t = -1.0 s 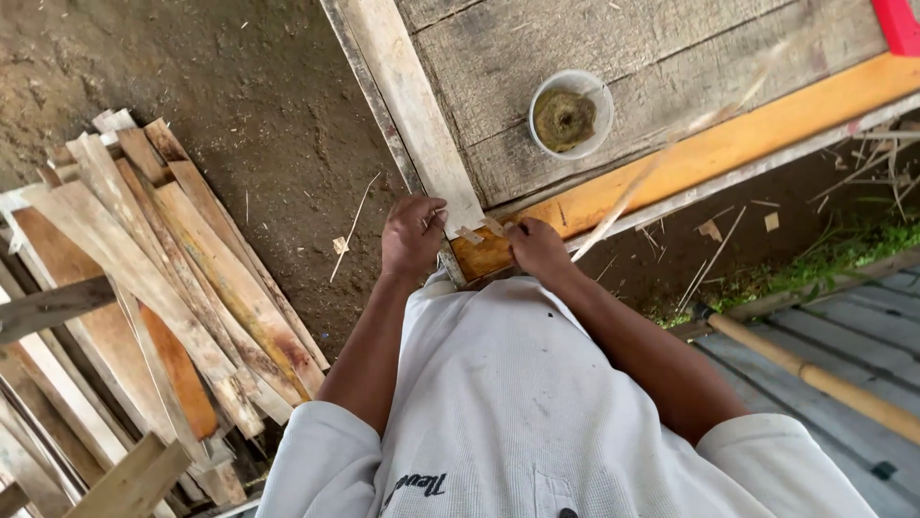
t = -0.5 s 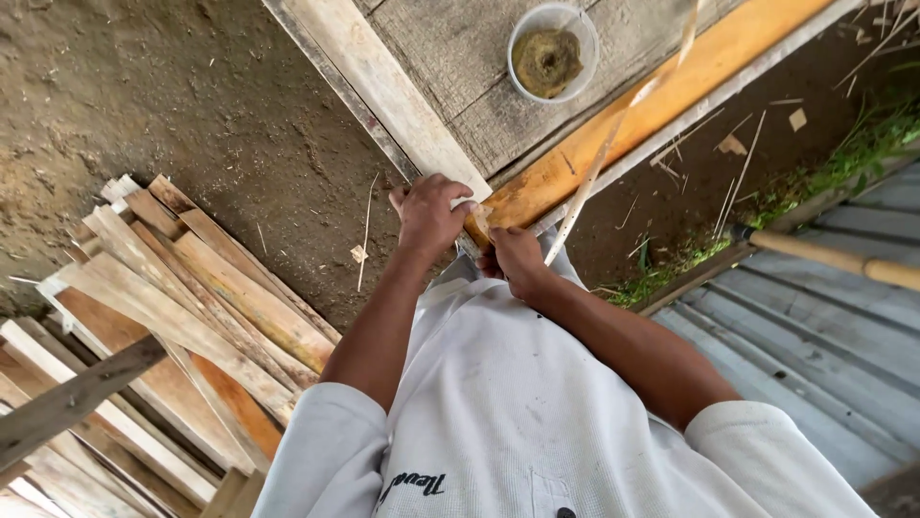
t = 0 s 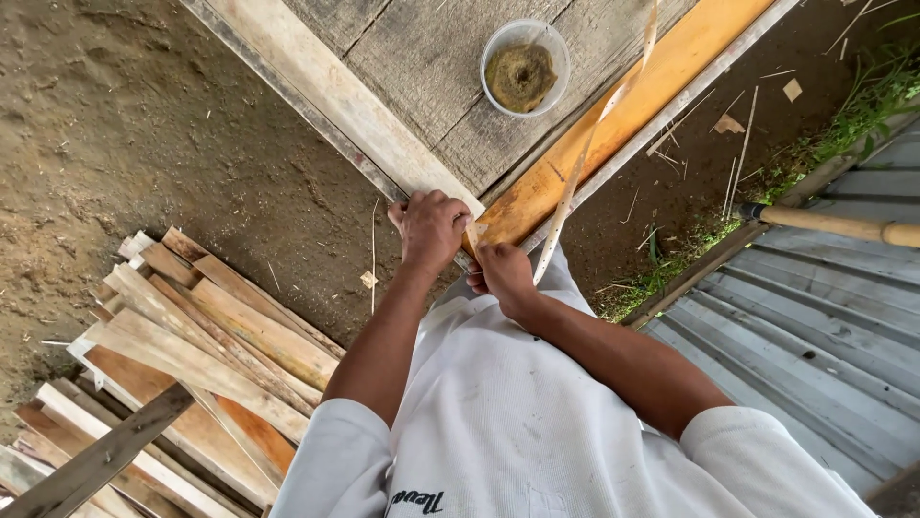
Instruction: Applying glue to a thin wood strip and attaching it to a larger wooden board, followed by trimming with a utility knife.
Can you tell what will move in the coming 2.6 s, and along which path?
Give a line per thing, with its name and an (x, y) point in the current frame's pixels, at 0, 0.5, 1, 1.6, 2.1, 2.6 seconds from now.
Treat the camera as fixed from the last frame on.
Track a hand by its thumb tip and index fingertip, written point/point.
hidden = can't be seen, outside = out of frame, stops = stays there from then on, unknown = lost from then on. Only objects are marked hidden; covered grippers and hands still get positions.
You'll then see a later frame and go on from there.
long thin wood veneer strip: (584, 155) (592, 140) (595, 138) (596, 143) (594, 148) (572, 126)
left hand: (464, 221)/(463, 217) (467, 223)/(459, 221) (451, 208)/(454, 207) (475, 236)/(455, 209) (467, 235)/(461, 206) (466, 210)/(446, 192)
right hand: (481, 245)/(477, 258) (476, 247)/(477, 261) (470, 246)/(476, 263) (472, 248)/(478, 261) (491, 262)/(501, 271) (467, 240)/(488, 236)

